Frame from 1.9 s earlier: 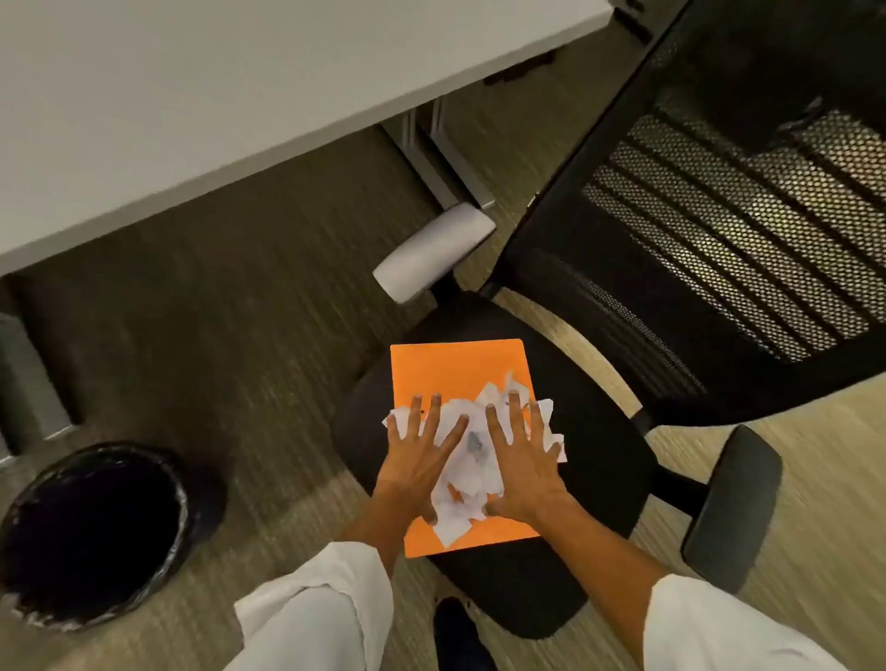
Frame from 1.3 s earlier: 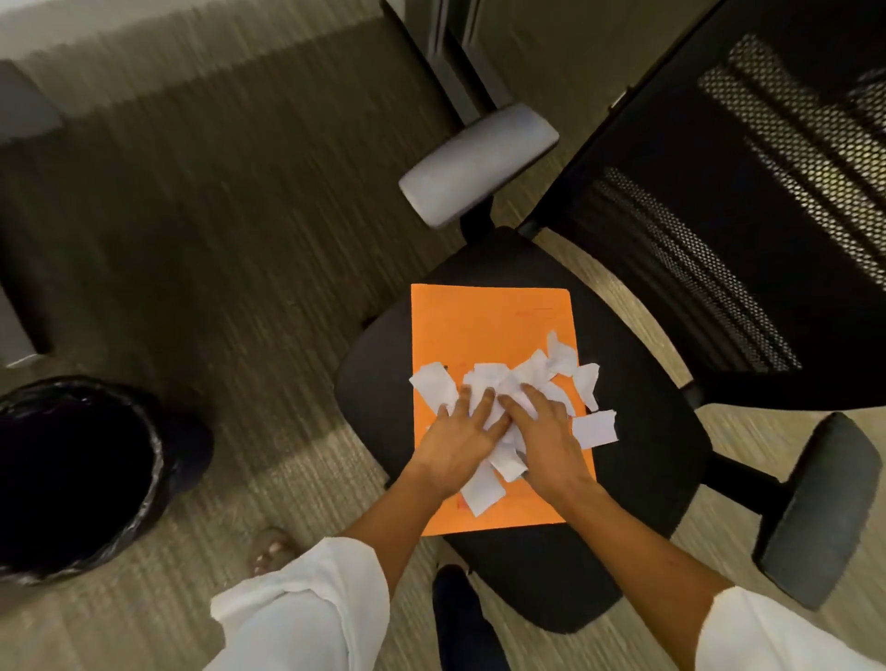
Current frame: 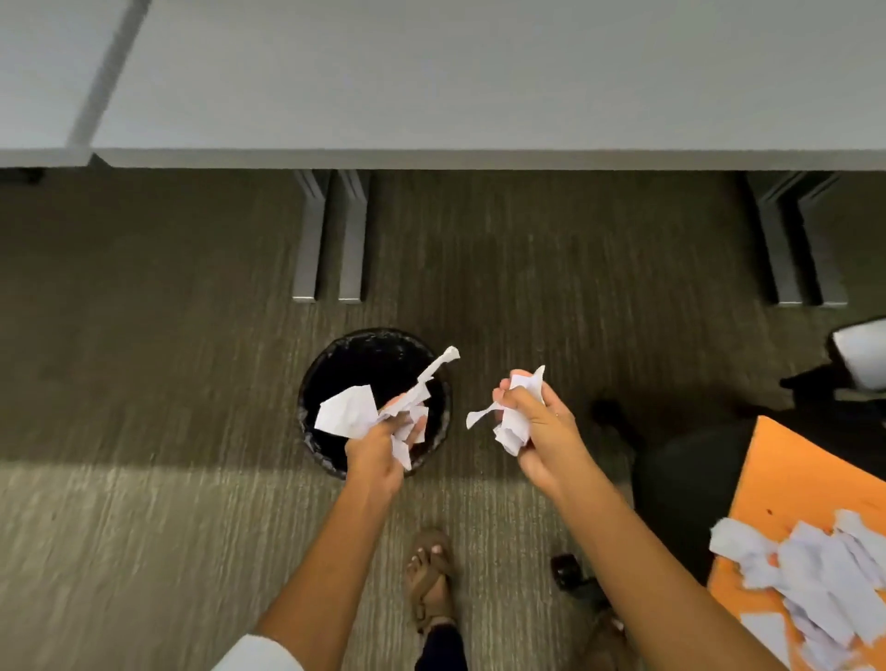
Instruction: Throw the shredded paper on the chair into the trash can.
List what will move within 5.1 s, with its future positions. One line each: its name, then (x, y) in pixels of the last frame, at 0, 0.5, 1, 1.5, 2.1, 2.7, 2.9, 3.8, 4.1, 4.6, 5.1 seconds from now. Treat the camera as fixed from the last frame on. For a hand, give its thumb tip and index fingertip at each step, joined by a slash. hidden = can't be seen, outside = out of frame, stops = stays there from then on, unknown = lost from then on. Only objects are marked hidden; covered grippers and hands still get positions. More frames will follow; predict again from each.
bunch of white paper scraps: (383, 412) (361, 395) (361, 395) hidden hidden hidden hidden hidden hidden hidden hidden
bunch of white paper scraps: (514, 412) (425, 408) (331, 409) hidden hidden hidden hidden hidden hidden hidden hidden
bunch of white paper scraps: hidden hidden hidden (754, 615) (754, 615) (752, 592) (753, 589) (746, 605) (716, 528) (410, 423) (336, 382)
large bunch of white paper scraps: (824, 578) (824, 578) (824, 578) (824, 578) (824, 578) (785, 578) (787, 592) outside outside (525, 419) (414, 395)
left hand: (412, 420)/(405, 410) (309, 387)/(349, 422) (285, 410)/(333, 413) (578, 460)/(547, 462) outside/(812, 552) (746, 607)/(767, 570) (736, 572)/(762, 550) (729, 579)/(754, 575) (724, 530)/(717, 508) (412, 426)/(395, 413) (317, 403)/(310, 417)
right hand: (494, 398)/(506, 382) (410, 397)/(418, 384) (429, 367)/(426, 383) (665, 478)/(697, 482) (780, 641)/(867, 546) (823, 621)/(798, 567) (842, 627)/(823, 581) outside (879, 592)/(849, 556) (504, 428)/(498, 413) (392, 407)/(394, 394)

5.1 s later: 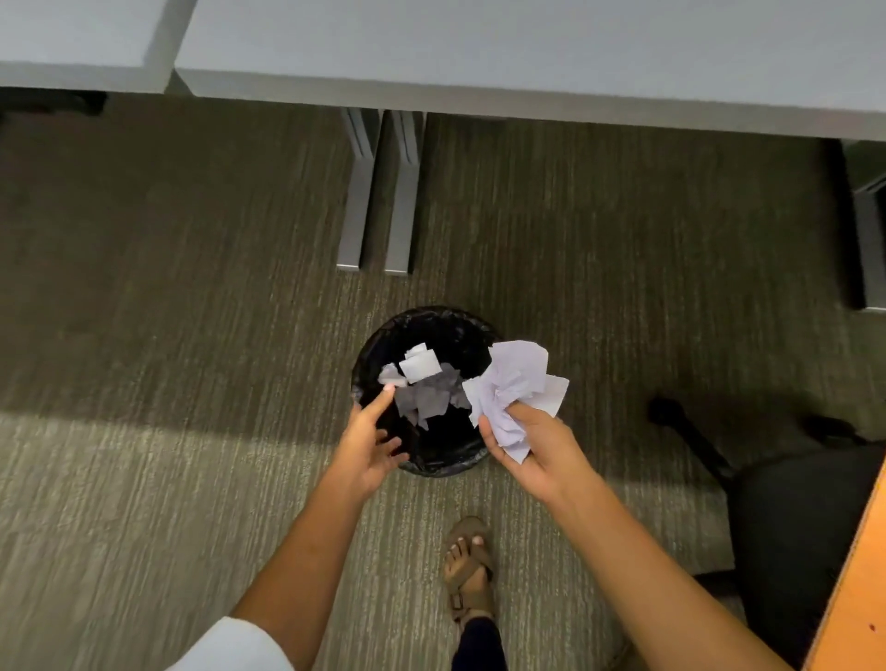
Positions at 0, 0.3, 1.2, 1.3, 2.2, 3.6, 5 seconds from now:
large bunch of white paper scraps: (515, 392) (443, 380) hidden hidden hidden hidden hidden
left hand: (398, 389)/(380, 400) (361, 396)/(374, 413) (621, 410)/(621, 442) (696, 425)/(690, 456) outside outside outside
right hand: (494, 404)/(494, 388) (468, 359)/(457, 377) outside/(799, 458) outside/(876, 486) outside outside outside

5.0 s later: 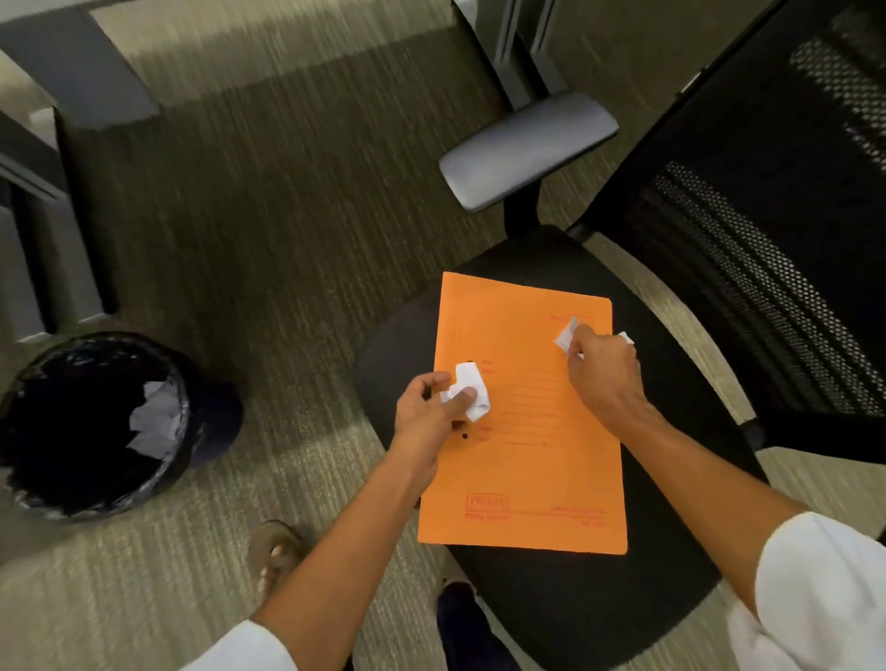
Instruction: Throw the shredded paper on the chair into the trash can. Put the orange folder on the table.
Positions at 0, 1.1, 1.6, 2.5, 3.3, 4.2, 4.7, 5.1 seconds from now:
small bunch of white paper scraps: (468, 392) (243, 403) (35, 427) outside hidden hidden hidden hidden
small bunch of white paper scraps: (579, 338) (259, 395) (48, 427) hidden hidden hidden hidden hidden
orange folder: (525, 412) (525, 412) (525, 412) (525, 412) (525, 412) (517, 412) (480, 346) (316, 104)
left hand: (472, 392)/(454, 382) (239, 388)/(254, 380) (25, 424)/(38, 408) outside (315, 384)/(314, 393) (445, 398)/(447, 400) (351, 338)/(368, 373) outside/(56, 113)
right hand: (579, 348)/(578, 336) (226, 395)/(246, 384) outside (62, 326)/(86, 355) (422, 333)/(402, 329) (586, 431)/(604, 425) (591, 339)/(572, 336) outside

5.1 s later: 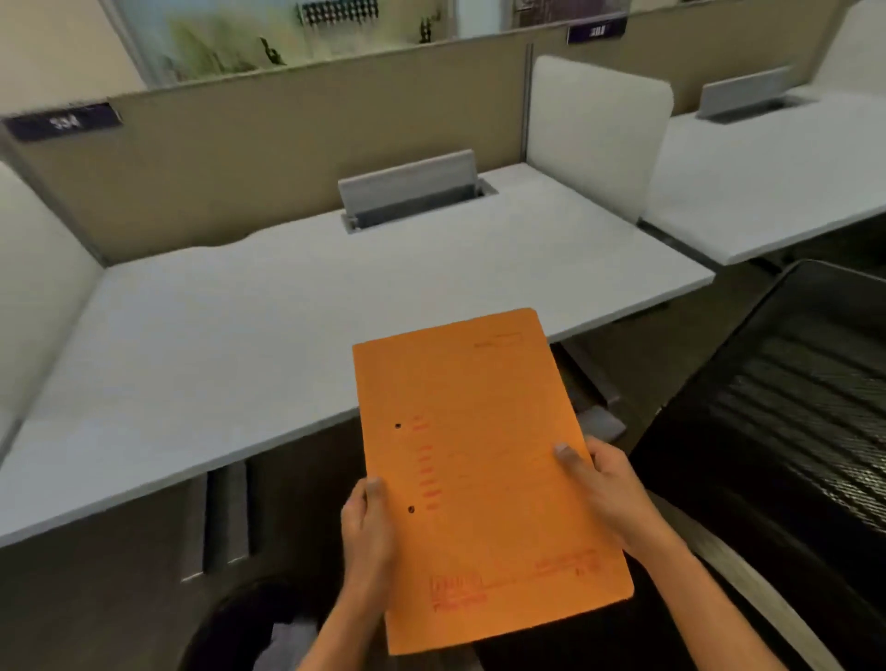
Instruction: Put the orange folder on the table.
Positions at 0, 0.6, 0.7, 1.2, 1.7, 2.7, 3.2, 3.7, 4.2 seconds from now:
orange folder: (482, 473) (371, 365) (364, 361) (314, 356) (247, 300) (246, 229) (250, 229) (271, 223) (284, 237)
left hand: (372, 474)/(397, 490) (182, 394)/(225, 408) (161, 394)/(209, 410) (96, 404)/(150, 418) (57, 306)/(99, 316) (130, 232)/(137, 235) (164, 240)/(161, 231) (210, 241)/(204, 227) (232, 250)/(226, 240)
right hand: (557, 440)/(545, 447) (469, 312)/(458, 323) (464, 300)/(453, 312) (403, 284)/(396, 298) (295, 235)/(297, 248) (296, 188)/(308, 181) (290, 207)/(301, 192) (304, 203)/(310, 192) (317, 226)/(326, 218)

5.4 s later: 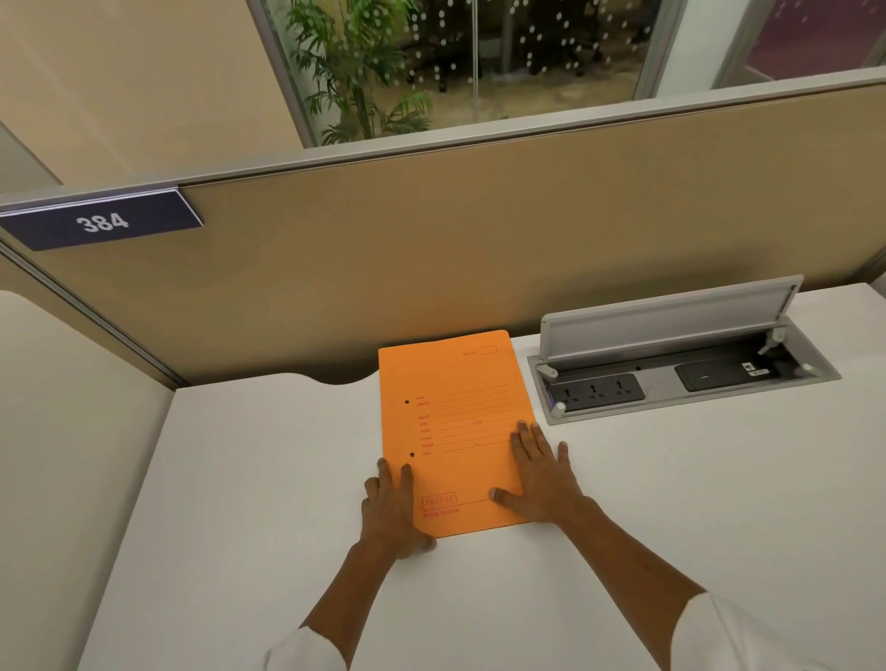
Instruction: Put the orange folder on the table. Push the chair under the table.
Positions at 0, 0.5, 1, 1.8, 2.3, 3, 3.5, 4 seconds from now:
left hand: (436, 536)/(403, 461) (435, 529)/(403, 454) (457, 527)/(400, 439) (563, 668)/(502, 535) outside outside unknown
right hand: (488, 490)/(516, 427) (486, 486)/(514, 421) (501, 473)/(527, 412) (610, 578)/(629, 505) outside unknown

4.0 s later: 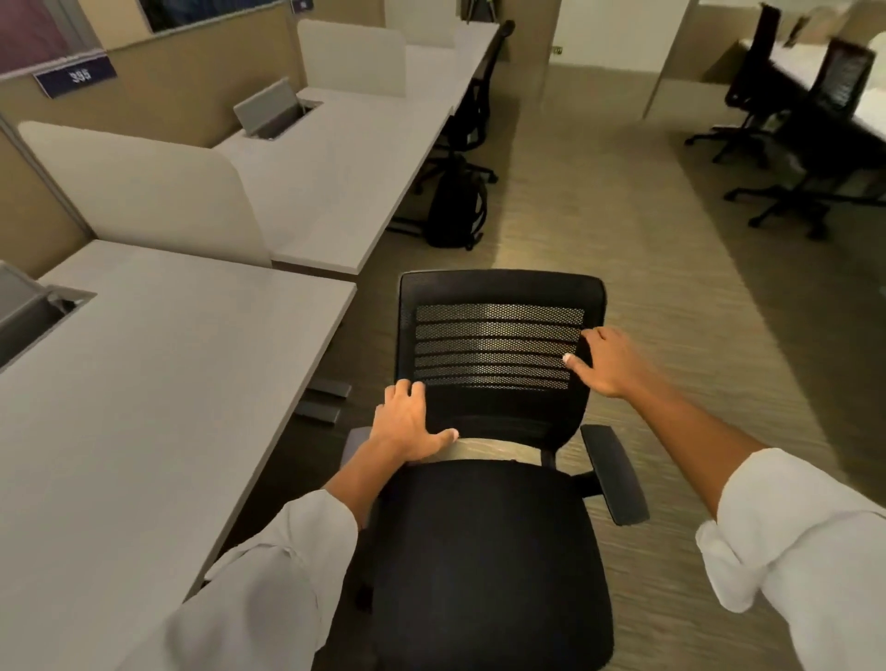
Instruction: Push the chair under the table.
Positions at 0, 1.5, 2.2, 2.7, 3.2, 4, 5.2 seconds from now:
black mesh office chair: (496, 443) (499, 407) (553, 444) (576, 489) (594, 524) (582, 532) (443, 580)
left hand: (456, 432)/(420, 383) (568, 276)/(506, 317) (693, 341)/(607, 352) (785, 454)/(674, 418) (828, 541)/(714, 534) (788, 555)/(748, 614) (572, 597)/outside
right hand: (566, 356)/(588, 332) (624, 315)/(581, 284) (706, 330)/(656, 310) (707, 377)/(657, 365) (776, 463)/(721, 442) (788, 498)/(711, 469) (589, 531)/(504, 495)

